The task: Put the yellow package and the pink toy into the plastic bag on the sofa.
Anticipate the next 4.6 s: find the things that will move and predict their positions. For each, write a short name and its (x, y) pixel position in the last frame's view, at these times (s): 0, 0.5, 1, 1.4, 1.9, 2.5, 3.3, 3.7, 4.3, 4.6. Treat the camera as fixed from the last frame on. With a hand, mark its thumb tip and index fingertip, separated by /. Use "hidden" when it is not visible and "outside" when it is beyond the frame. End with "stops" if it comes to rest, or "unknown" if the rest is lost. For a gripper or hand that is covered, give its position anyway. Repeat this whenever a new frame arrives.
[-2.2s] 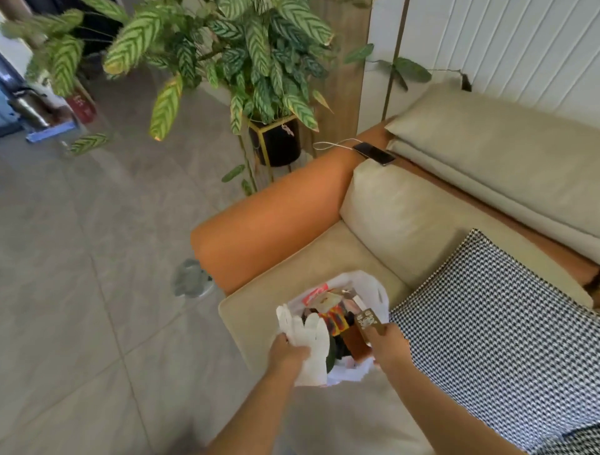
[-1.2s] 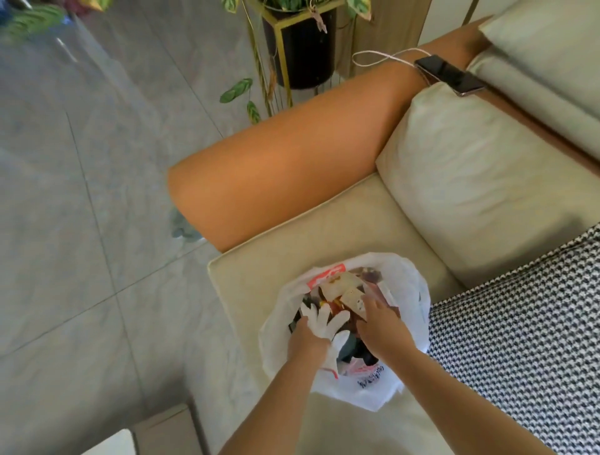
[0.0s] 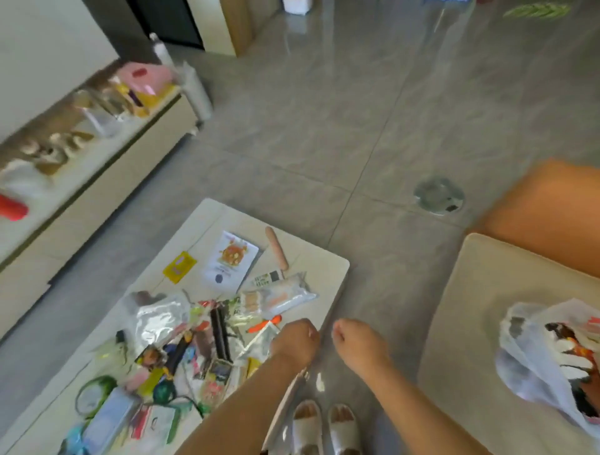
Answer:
left hand: (314, 333)/(316, 336) (213, 425)/(219, 426) outside outside outside outside outside outside outside outside
right hand: (335, 323)/(335, 327) (231, 397)/(238, 398) outside outside outside outside outside outside outside outside

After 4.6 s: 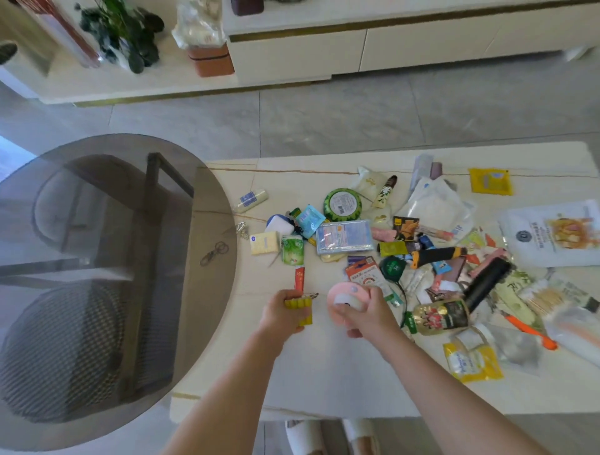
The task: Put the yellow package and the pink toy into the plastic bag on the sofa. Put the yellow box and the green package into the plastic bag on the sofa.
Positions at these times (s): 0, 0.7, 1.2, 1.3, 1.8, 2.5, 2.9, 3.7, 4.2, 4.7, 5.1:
yellow blister package: (300, 309) (515, 411) outside outside outside hidden hidden outside outside stops
round pink toy: (347, 302) outside outside outside hidden hidden outside outside stops
left hand: (309, 309)/(302, 294) outside/(576, 415) outside unknown
right hand: (334, 301)/(356, 288) outside outside outside unknown

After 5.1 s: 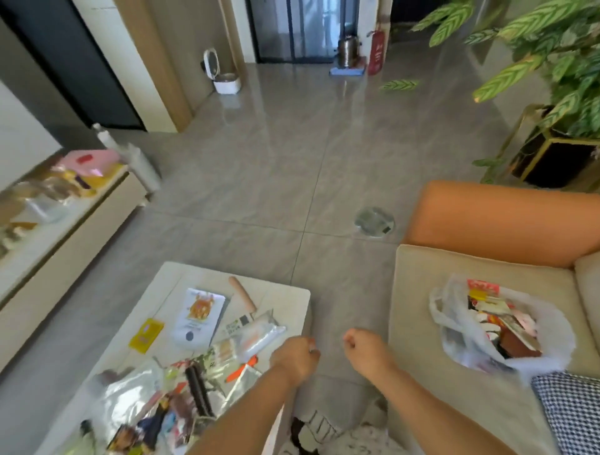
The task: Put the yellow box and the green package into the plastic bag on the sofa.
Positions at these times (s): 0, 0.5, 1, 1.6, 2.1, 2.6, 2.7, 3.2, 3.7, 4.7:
left hand: (317, 350)/(315, 352) outside outside outside outside outside outside outside outside outside
right hand: (347, 338)/(344, 341) outside/(198, 454) outside outside outside outside outside outside outside outside

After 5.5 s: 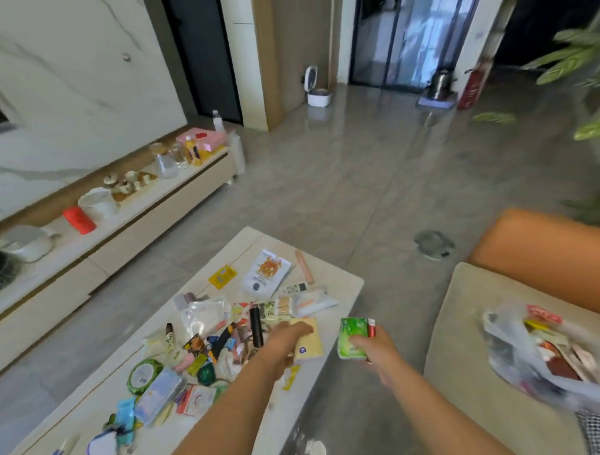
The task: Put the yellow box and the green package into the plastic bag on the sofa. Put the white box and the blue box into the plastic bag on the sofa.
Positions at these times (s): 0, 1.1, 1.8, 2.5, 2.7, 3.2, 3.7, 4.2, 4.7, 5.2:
pale yellow box: (306, 339) (507, 299) (551, 331) (563, 325) (563, 325) (563, 325) (563, 325) hidden hidden hidden
green package: (352, 338) (562, 340) (580, 352) (576, 357) (584, 363) (584, 363) hidden hidden hidden hidden
slim red packet: (371, 328) outside outside hidden hidden hidden hidden hidden hidden hidden
left hand: (310, 329)/(306, 328) (529, 286)/(525, 285) (579, 319)/(564, 312) (552, 323)/(552, 322) (544, 315)/(544, 315) (445, 287)/(449, 287) (357, 278)/(354, 287) (300, 338)/(299, 347) (198, 454)/outside outside
right hand: (351, 342)/(354, 328) (568, 332)/(579, 334) outside (585, 345)/(587, 343) (571, 330)/(570, 329) (471, 285)/(469, 288) (370, 271)/(371, 275) (311, 322)/(318, 325) (212, 419)/(217, 415) outside/(135, 454)

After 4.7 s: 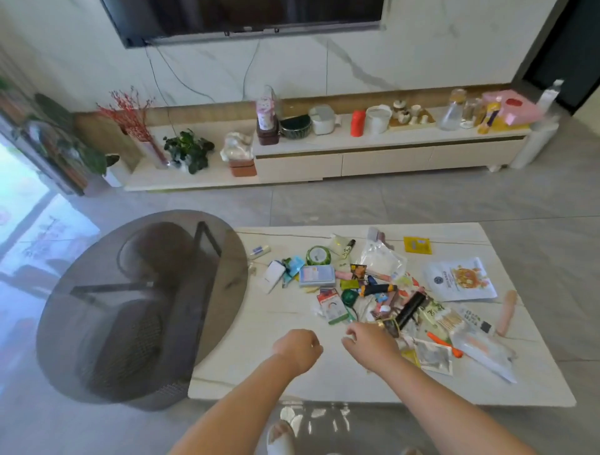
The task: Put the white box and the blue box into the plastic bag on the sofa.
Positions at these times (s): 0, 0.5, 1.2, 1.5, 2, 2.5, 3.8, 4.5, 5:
flat white box: (272, 276) (272, 276) (272, 276) (269, 274) (272, 277) (277, 286) (343, 287) outside outside
blue tampon box: (317, 275) (317, 275) (317, 275) (314, 277) (311, 286) (308, 291) (383, 318) outside outside
left hand: (320, 342)/(315, 342) (259, 312)/(261, 318) (274, 284)/(271, 279) (274, 279)/(269, 269) (269, 284)/(263, 266) (286, 290)/(266, 282) (345, 290)/(342, 280) (591, 430)/(581, 407) outside
right hand: (343, 333)/(345, 334) (285, 297)/(288, 296) (304, 283)/(307, 279) (309, 280)/(305, 263) (308, 288)/(308, 268) (301, 294)/(313, 276) (379, 323)/(381, 320) outside outside

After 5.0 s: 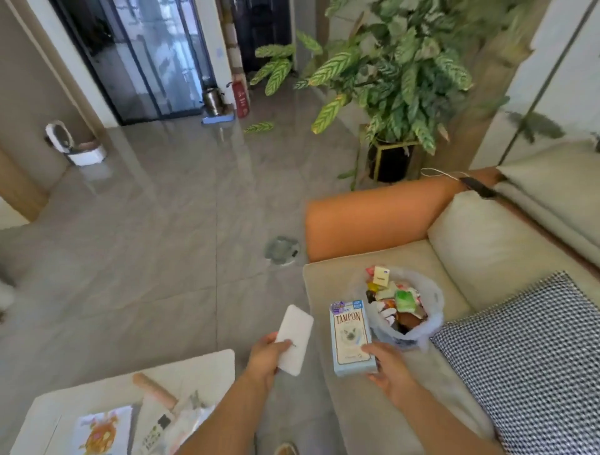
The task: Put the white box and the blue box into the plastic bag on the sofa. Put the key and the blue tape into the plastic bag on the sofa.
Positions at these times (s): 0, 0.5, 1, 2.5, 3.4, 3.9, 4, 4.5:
flat white box: (293, 340) (342, 282) (383, 264) (392, 242) (392, 242) hidden hidden hidden
blue tampon box: (351, 337) (398, 313) (414, 286) (401, 274) stops
white plastic bag: (398, 307) (398, 307) (398, 307) (400, 298) (394, 288) stops
left hand: (292, 348)/(294, 343) (337, 295)/(343, 289) (374, 278)/(373, 281) (377, 253)/(377, 254) (363, 258)/(356, 252) (350, 278)/(340, 272) (342, 286)/(336, 280) (270, 343)/(269, 342)
right hand: (361, 351)/(361, 345) (404, 328)/(403, 323) (423, 293)/(428, 295) (442, 276)/(438, 276) (439, 277)/(439, 272) (390, 277)/(389, 271) (376, 281)/(376, 273) (294, 333)/(295, 326)

